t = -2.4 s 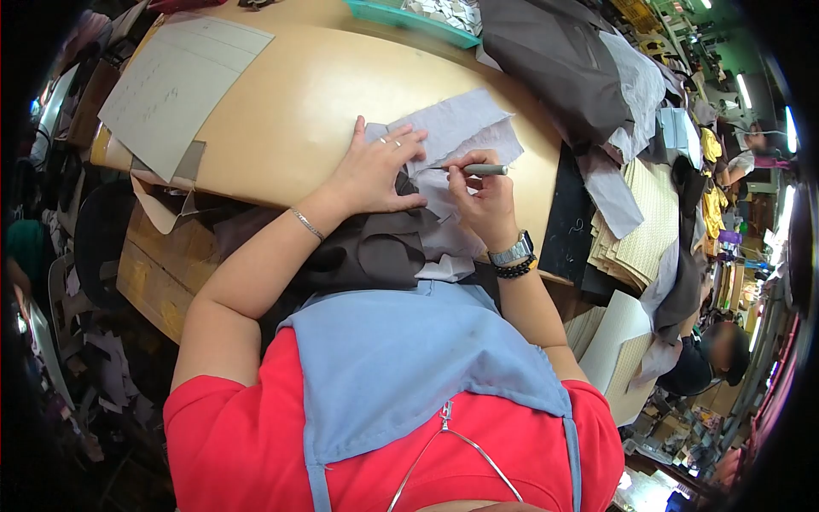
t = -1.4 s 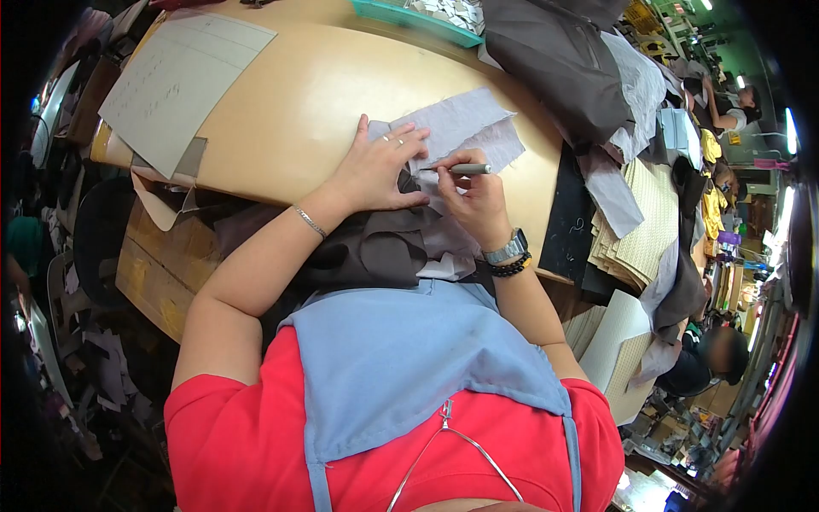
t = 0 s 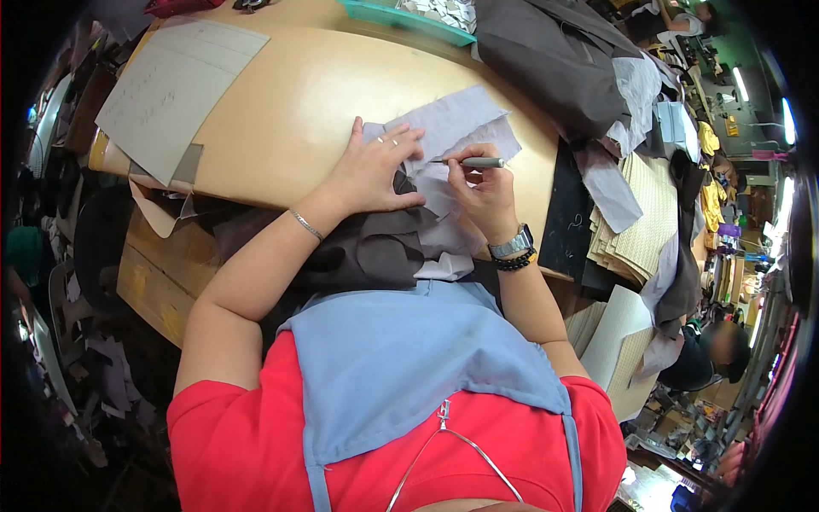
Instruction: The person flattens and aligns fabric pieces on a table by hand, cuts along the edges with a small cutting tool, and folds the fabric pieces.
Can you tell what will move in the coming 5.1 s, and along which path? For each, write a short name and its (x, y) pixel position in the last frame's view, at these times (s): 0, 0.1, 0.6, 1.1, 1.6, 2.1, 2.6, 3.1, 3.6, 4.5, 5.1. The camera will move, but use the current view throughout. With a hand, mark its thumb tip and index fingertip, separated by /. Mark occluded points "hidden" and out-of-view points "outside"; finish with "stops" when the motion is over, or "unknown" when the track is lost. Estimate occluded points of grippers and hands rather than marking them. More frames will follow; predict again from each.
small gray pen-shaped cutting tool: (472, 163) (469, 162) (471, 161) (483, 150) (499, 141) (497, 155) (477, 156) (480, 154) (498, 145) (497, 160) (503, 149)
right hand: (449, 165)/(456, 156) (449, 165)/(455, 157) (449, 166)/(457, 156) (462, 152)/(470, 145) (484, 137)/(493, 134) (470, 155)/(479, 149) (453, 159)/(461, 152) (459, 157)/(469, 149) (478, 149)/(488, 142) (476, 162)/(484, 156) (486, 152)/(495, 150)

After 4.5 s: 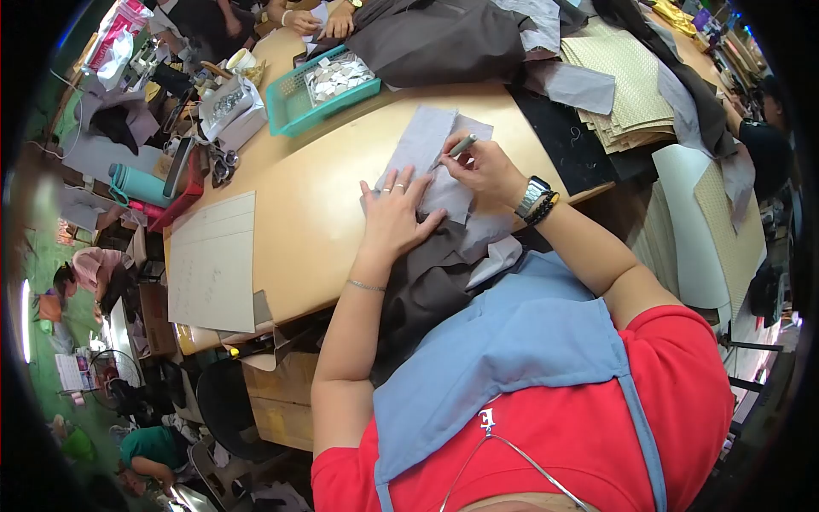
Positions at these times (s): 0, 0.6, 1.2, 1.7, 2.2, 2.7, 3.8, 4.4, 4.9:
small gray pen-shaped cutting tool: (458, 148) (457, 136) (461, 124) (529, 58) (464, 137) (468, 120) (468, 110) (501, 79) (482, 111)
left hand: (442, 216)/(426, 177) (446, 215)/(429, 176) (448, 214)/(431, 174) (451, 213)/(431, 172) (459, 204)/(437, 159) (460, 206)/(434, 159) (460, 208)/(435, 157) (459, 204)/(434, 158) (465, 179)/(443, 139)
right hand: (445, 163)/(447, 153) (448, 149)/(452, 142) (453, 135)/(458, 129) (505, 70)/(509, 63) (452, 150)/(453, 143) (456, 133)/(456, 128) (456, 122)/(457, 116) (482, 86)/(484, 83) (466, 120)/(468, 114)

